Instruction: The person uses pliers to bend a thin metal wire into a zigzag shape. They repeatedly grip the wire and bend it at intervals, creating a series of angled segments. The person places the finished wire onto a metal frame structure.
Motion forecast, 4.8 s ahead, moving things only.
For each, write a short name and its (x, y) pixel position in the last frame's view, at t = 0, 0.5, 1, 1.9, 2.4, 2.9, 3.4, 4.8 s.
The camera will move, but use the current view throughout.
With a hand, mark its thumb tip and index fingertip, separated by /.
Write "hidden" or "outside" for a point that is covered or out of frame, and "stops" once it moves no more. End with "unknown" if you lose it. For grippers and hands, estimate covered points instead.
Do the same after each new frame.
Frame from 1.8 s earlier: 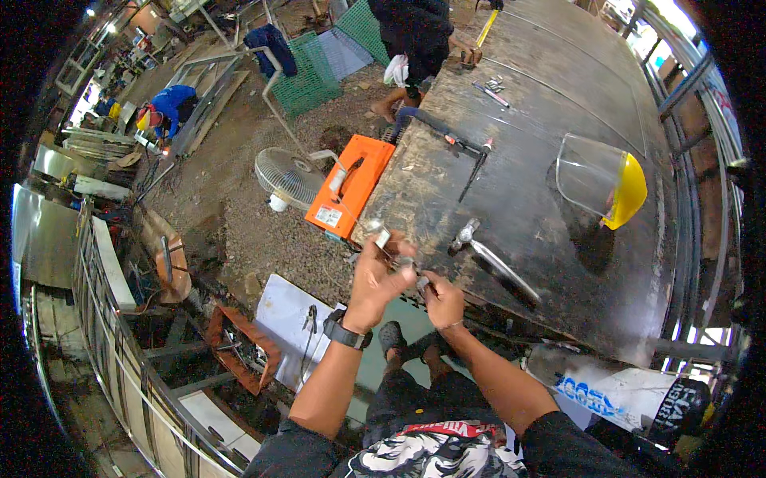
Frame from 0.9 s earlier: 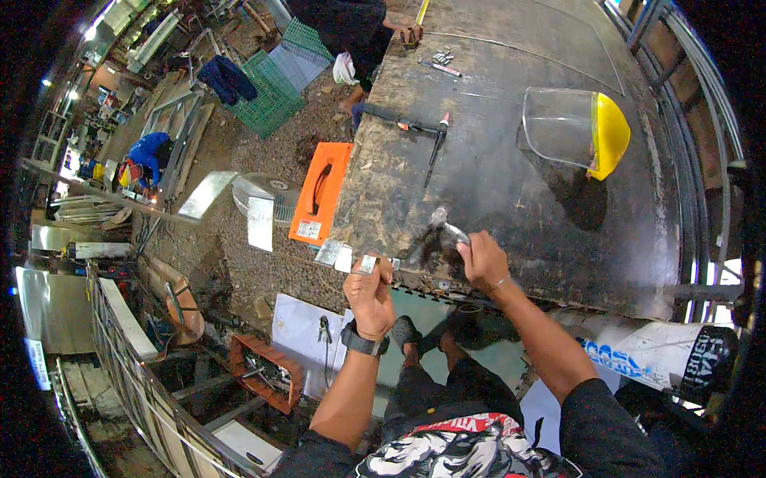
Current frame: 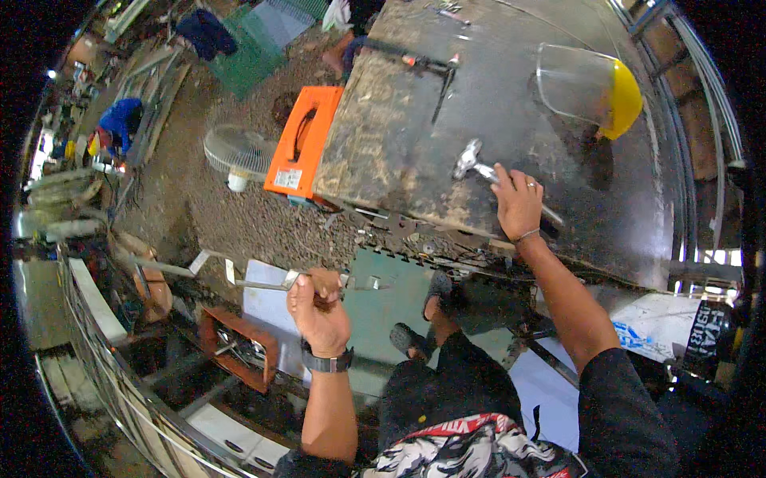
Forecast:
zigzag bent metal strip: (233, 278) (281, 326) (321, 343) (326, 317) (334, 314) (324, 318) (328, 308) (323, 339)
left hand: (299, 277)/(319, 298) (347, 332)/(357, 340) (370, 342)/(377, 344) (374, 327)/(381, 331) (376, 325)/(382, 329) (372, 325)/(379, 327) (371, 324)/(378, 328) (363, 341)/(369, 343)
right hand: (497, 187)/(501, 167) (526, 174)/(528, 155) (532, 169)/(538, 142) (526, 182)/(534, 156) (465, 208)/(473, 197) (434, 331)/(437, 325) (413, 326)/(416, 321) (419, 332)/(418, 331)

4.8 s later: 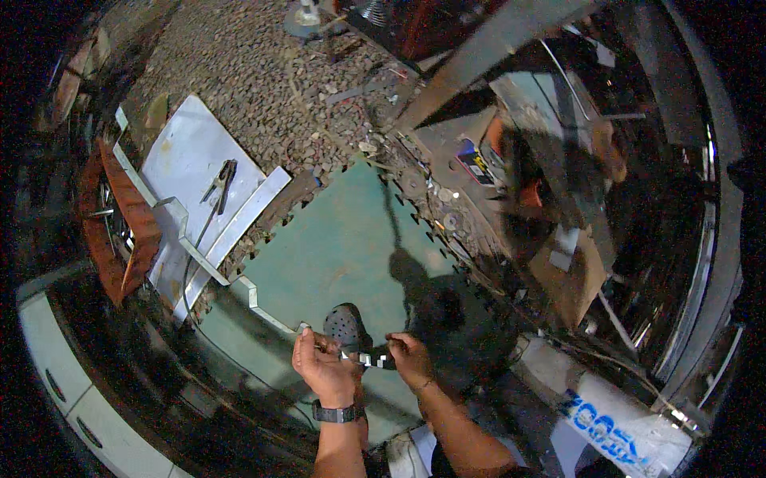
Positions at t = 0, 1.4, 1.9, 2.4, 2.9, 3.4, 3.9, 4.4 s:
zigzag bent metal strip: (224, 282) (204, 275) (173, 296) hidden hidden hidden hidden hidden
short flat steel bar: (415, 148) (409, 165) (410, 163) hidden hidden hidden hidden hidden
left hand: (303, 331)/(313, 340) (294, 309)/(309, 325) (255, 306)/(278, 323) (77, 380)/(166, 463) unknown
right hand: (389, 342)/(388, 338) (424, 184)/(431, 176) (420, 191)/(426, 192) (544, 443)/(566, 413) unknown

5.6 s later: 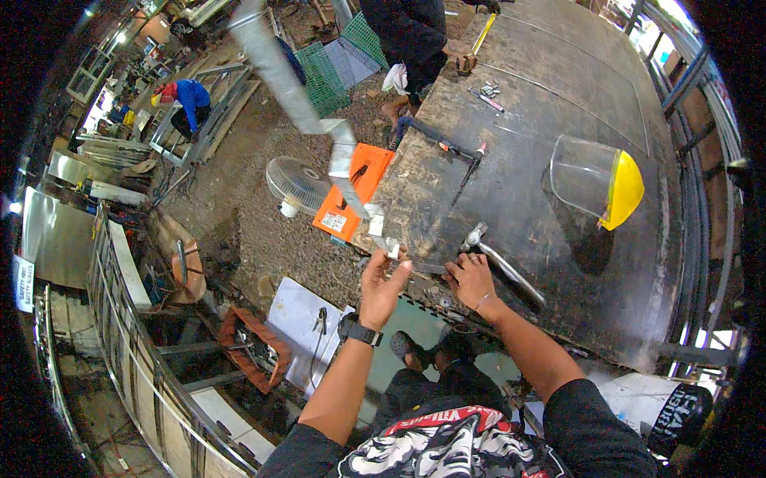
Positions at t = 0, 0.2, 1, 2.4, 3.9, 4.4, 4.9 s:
zigzag bent metal strip: (349, 191) (326, 196) (305, 223) (501, 232) (471, 322) (495, 318) (500, 307)
short flat steel bar: (429, 268) (427, 268) (419, 268) (442, 256) (433, 270) stops
left hand: (407, 265)/(405, 258) (403, 264)/(399, 257) (402, 270)/(395, 261) (416, 284)/(418, 263) (430, 296)/(402, 268) (420, 297)/(416, 275) (420, 301)/(415, 275)
right hand: (448, 276)/(449, 266) (446, 278)/(448, 266) (441, 281)/(438, 266) (454, 261)/(440, 251) (457, 264)/(438, 255) (454, 263)/(438, 254) (451, 270)/(436, 251)

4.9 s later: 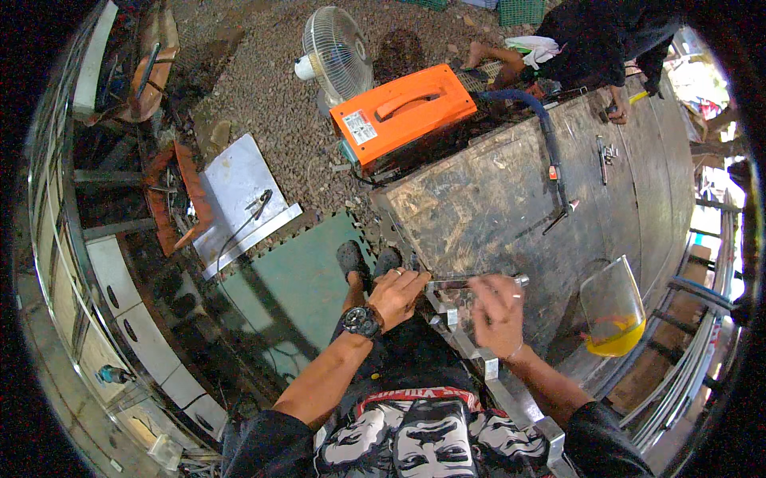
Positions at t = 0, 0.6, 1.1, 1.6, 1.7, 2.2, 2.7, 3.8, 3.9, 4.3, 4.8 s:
zigzag bent metal strip: (492, 370) (534, 357) (526, 352) (538, 343) (534, 338) (541, 334) (541, 340) (528, 340) stops
steel ball-peen hammer: (518, 288) (519, 305) (483, 309) (499, 305) (483, 307) (487, 298) (492, 303) (487, 293) (487, 294) (490, 297) (495, 297)
left hand: (411, 299)/(428, 274) (423, 295)/(433, 273) stops
right hand: (475, 306)/(478, 281) (514, 302)/(517, 290) (475, 306)/(475, 297) (481, 301)/(483, 288) (475, 303)/(477, 289) (480, 303)/(488, 278) (481, 307)/(484, 279) (484, 296)/(477, 273) stops

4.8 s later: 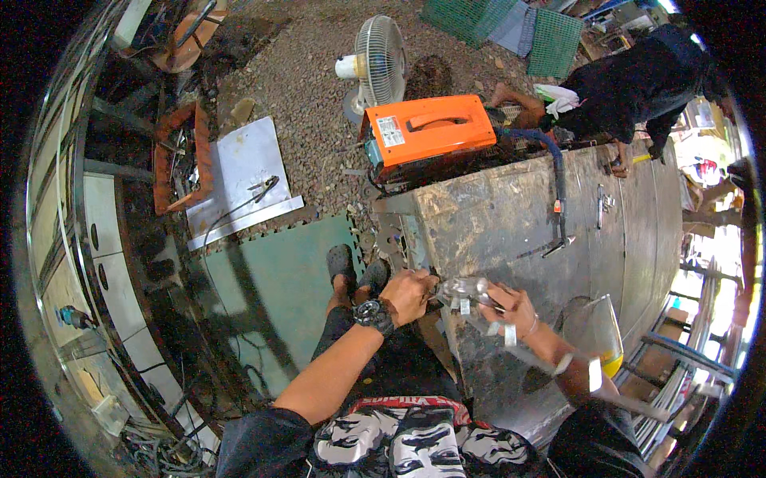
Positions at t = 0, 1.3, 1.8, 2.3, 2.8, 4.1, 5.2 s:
zigzag bent metal strip: (522, 353) (527, 284) (535, 267) (525, 231) (583, 250) (463, 174) (134, 211)
steel ball-peen hammer: (494, 304) (516, 327) (506, 330) (584, 369) stops
short flat steel bar: (455, 287) (458, 291) (463, 293) (451, 284) (459, 287) (454, 357) (454, 357)
left hand: (422, 297)/(436, 280) (424, 296)/(432, 283) (426, 296)/(434, 281) (426, 292)/(426, 275) (439, 304)/(433, 280) (277, 365)/(218, 337) (131, 343)/(123, 344)
right hand: (481, 307)/(476, 283) (503, 318)/(508, 317) (497, 328)/(515, 317) (487, 256)/(479, 243) (559, 218)/(534, 217) (469, 120)/(448, 124) (132, 344)/(100, 326)

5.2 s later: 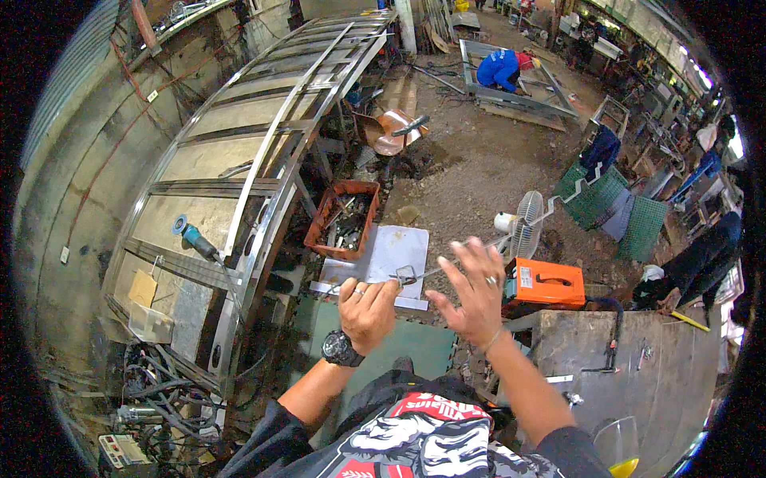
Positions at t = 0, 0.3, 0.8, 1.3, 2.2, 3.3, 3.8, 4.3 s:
zigzag bent metal strip: (503, 241) (487, 252) (477, 253) (482, 253) (449, 262) (459, 242) (459, 241) (437, 237)
left hand: (391, 293)/(393, 288) (381, 290)/(381, 286) (379, 288)/(377, 286) (377, 290)/(373, 283) (289, 282)/(328, 281) (351, 265)/(343, 262) (362, 267)/(353, 264) (331, 268)/(333, 267)
right hand: (439, 287)/(448, 264) (414, 286)/(412, 274) (400, 284)/(409, 283) (428, 288)/(412, 274) (401, 297)/(379, 279) (396, 274)/(379, 258) (403, 277)/(388, 261) (407, 261)/(406, 211)

